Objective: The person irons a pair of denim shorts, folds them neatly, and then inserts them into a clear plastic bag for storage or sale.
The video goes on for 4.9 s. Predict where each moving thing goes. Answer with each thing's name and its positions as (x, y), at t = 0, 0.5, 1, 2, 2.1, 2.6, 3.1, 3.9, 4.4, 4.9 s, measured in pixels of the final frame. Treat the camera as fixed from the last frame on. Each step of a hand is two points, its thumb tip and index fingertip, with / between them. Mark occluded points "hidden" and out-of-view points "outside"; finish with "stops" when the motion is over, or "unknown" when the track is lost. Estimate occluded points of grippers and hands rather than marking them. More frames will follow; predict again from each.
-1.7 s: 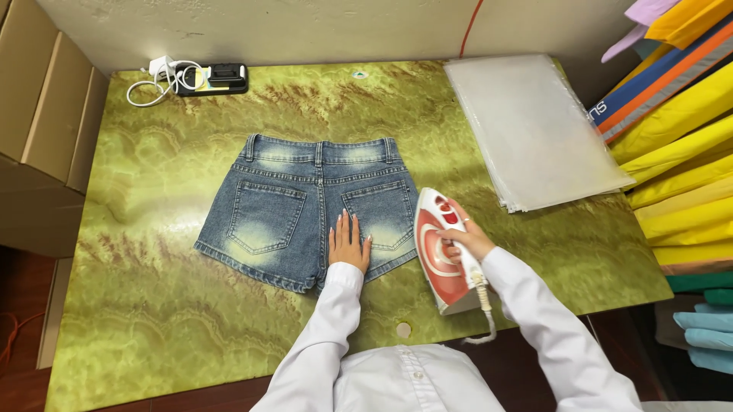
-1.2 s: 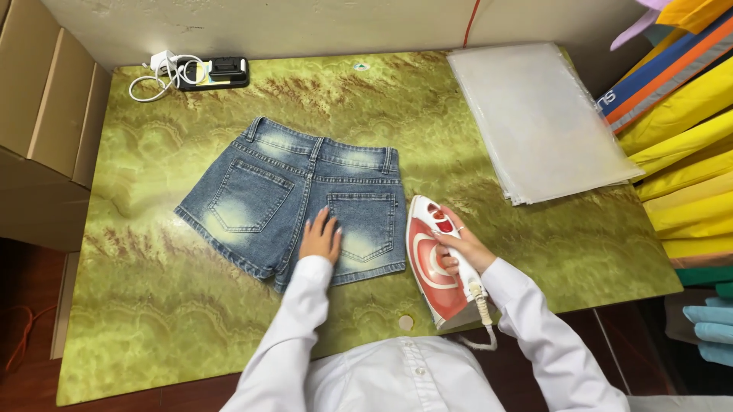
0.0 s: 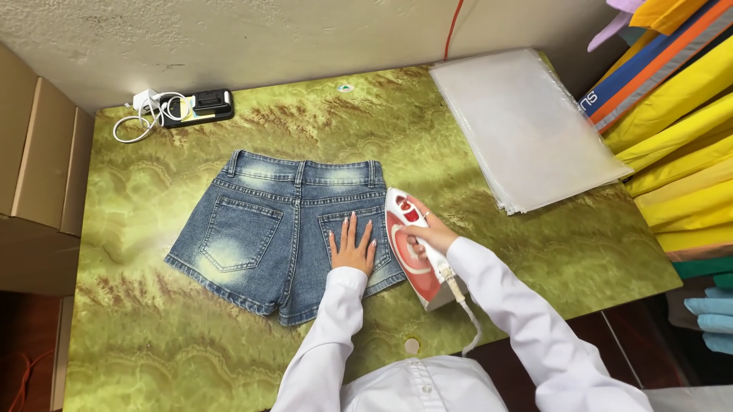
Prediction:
blue denim shorts: (291, 231) (287, 238) (288, 236) (288, 236) (288, 236) (288, 236) (288, 236) (339, 247) (357, 243) (357, 243)
red and white steam iron: (418, 247) (428, 244) (386, 207) (379, 215) (382, 227) (358, 218) (345, 243) (394, 252) (352, 241) (314, 257)
left hand: (375, 243)/(372, 223) (364, 236)/(360, 231) (351, 225)/(347, 210) (337, 221)/(335, 207) (320, 219)/(311, 204) (303, 227)/(289, 211) (306, 229)/(290, 211) (351, 224)/(333, 219) (375, 217)/(356, 216) (331, 229)/(318, 238)
right hand: (401, 231)/(409, 199) (419, 223)/(425, 192) (377, 183)/(387, 159) (368, 192)/(380, 167) (367, 207)/(378, 177) (346, 198)/(359, 168) (328, 229)/(337, 196) (373, 225)/(391, 200) (347, 213)/(347, 207) (375, 238)/(374, 216)

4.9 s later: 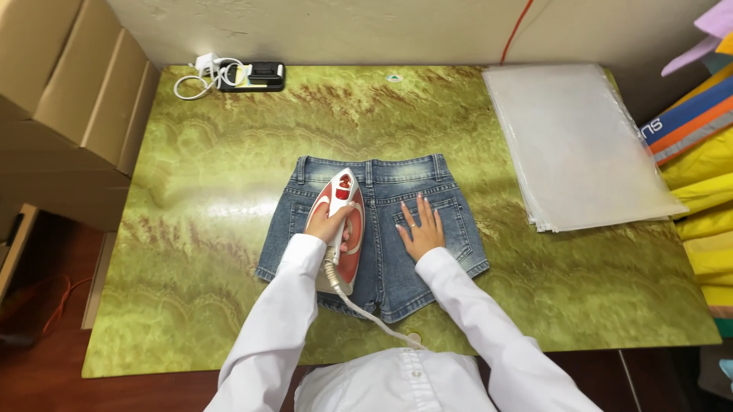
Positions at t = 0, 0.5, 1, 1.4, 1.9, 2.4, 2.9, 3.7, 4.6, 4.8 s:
blue denim shorts: (374, 232) (374, 232) (374, 232) (374, 232) (374, 232) (374, 232) (374, 232) (374, 232) (385, 219) (388, 214)
red and white steam iron: (338, 230) (343, 181) (349, 188) (351, 172) (353, 213) (355, 176) (355, 212) (352, 214) (355, 236) (354, 239)
left hand: (359, 206)/(345, 213) (348, 149)/(341, 155) (356, 157)/(342, 163) (364, 139)/(343, 145) (364, 181)/(351, 187) (367, 143)/(347, 150) (375, 187)/(359, 195) (381, 191)/(361, 203) (383, 213)/(357, 214) (378, 211)/(357, 215)

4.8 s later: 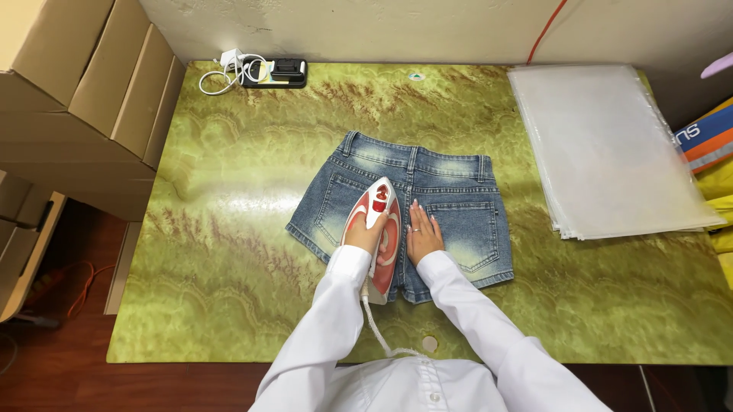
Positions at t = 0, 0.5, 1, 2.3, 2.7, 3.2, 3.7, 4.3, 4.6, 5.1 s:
red and white steam iron: (373, 237) (380, 199) (374, 246) (347, 211) (368, 209) (368, 205) (371, 184) (372, 186) (370, 164) (340, 184)
left hand: (399, 209)/(377, 212) (401, 171)/(376, 174) (407, 221)/(380, 219) (360, 182)/(340, 188) (385, 180)/(361, 181) (390, 180)/(364, 179) (397, 153)/(371, 158) (401, 157)/(377, 164) (395, 131)/(371, 133) (368, 154)/(347, 157)
right hand: (409, 230)/(411, 209) (409, 216)/(413, 196) (405, 222)/(409, 202) (404, 230)/(399, 208) (412, 244)/(405, 220) (404, 216)/(405, 194) (403, 216)/(403, 195) stops

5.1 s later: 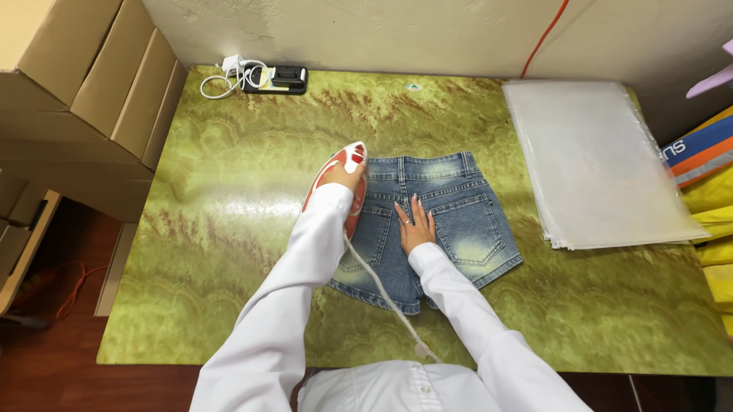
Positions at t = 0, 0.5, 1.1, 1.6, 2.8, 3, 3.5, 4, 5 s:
red and white steam iron: (339, 192) (339, 194) (340, 175) (322, 196) (374, 192) (375, 190) (381, 216) (377, 224) (381, 235)
left hand: (367, 164)/(346, 167) (357, 161)/(337, 166) (358, 145)/(341, 157) (342, 164)/(319, 170) (383, 163)/(364, 167) (385, 164)/(365, 168) (410, 194)/(389, 202) (397, 199)/(376, 202) (404, 207)/(379, 211)
right hand: (402, 224)/(395, 206) (402, 224)/(396, 207) (404, 224)/(398, 208) (405, 225)/(398, 209) (409, 242)/(412, 222) (409, 242)/(412, 221) (409, 242)/(412, 221) (412, 241)/(414, 221) (416, 245)/(413, 225)

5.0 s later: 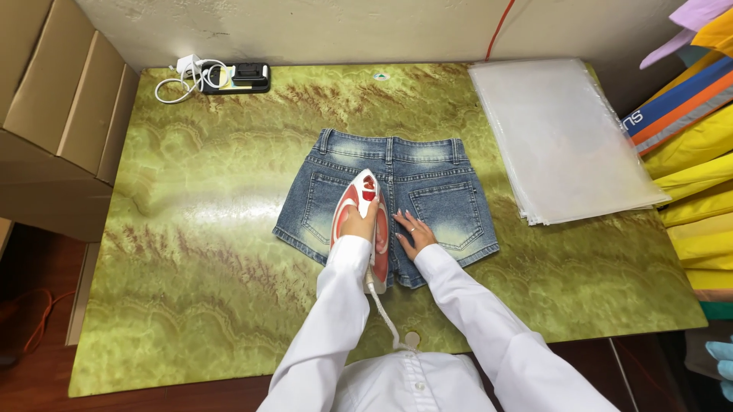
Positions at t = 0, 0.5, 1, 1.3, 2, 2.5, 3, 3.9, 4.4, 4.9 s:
red and white steam iron: (362, 229) (364, 206) (341, 229) (319, 229) (306, 221) (307, 224) (344, 223) (353, 213) (348, 184) (350, 191)
left hand: (382, 198)/(358, 205) (375, 176)/(357, 185) (355, 198)/(334, 202) (325, 198)/(306, 204) (307, 187)/(290, 199) (305, 192)/(288, 201) (368, 187)/(346, 193) (368, 184)/(353, 198) (360, 152)/(341, 159) (366, 160)/(347, 168)
right hand: (398, 236)/(393, 216) (402, 228)/(396, 213) (384, 221)/(383, 204) (375, 233)/(377, 210) (377, 235)/(377, 214) (377, 234)/(376, 213) (384, 238)/(388, 212) (384, 223)/(382, 200) (385, 223)/(388, 198) (384, 223)/(388, 197)

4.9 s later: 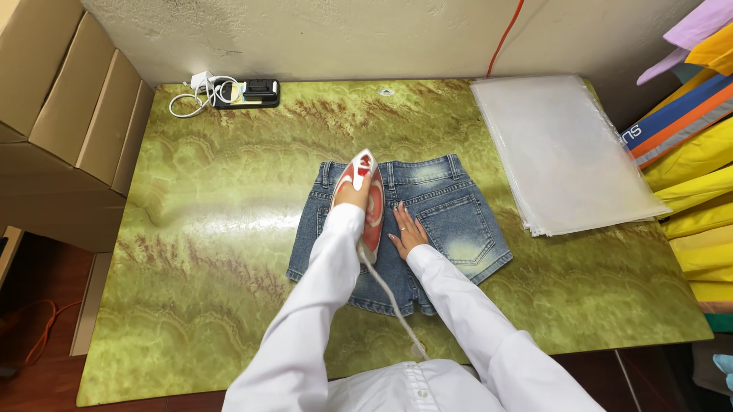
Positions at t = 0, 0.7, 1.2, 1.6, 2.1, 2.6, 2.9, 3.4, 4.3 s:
blue denim shorts: (396, 232) (396, 232) (396, 232) (396, 232) (396, 232) (396, 232) (396, 232) (414, 225) (406, 240)
red and white steam iron: (359, 204) (316, 221) (324, 197) (320, 232) (317, 198) (421, 207) (504, 225) (595, 251) (646, 262)
left hand: (375, 174)/(355, 181) (359, 199)/(331, 208) (327, 163)/(312, 174) (336, 198)/(313, 208) (325, 161)/(309, 177) (421, 186)/(417, 197) (420, 205)/(396, 202) (447, 239)/(419, 214) (416, 273)/(392, 245)
right hand: (390, 235)/(394, 210) (379, 237)/(385, 209) (365, 240)/(370, 215) (364, 239)/(368, 213) (379, 226)/(380, 207) (437, 166)/(413, 176) (540, 206)/(509, 228) (629, 257)/(585, 272) (685, 277)/(643, 291)

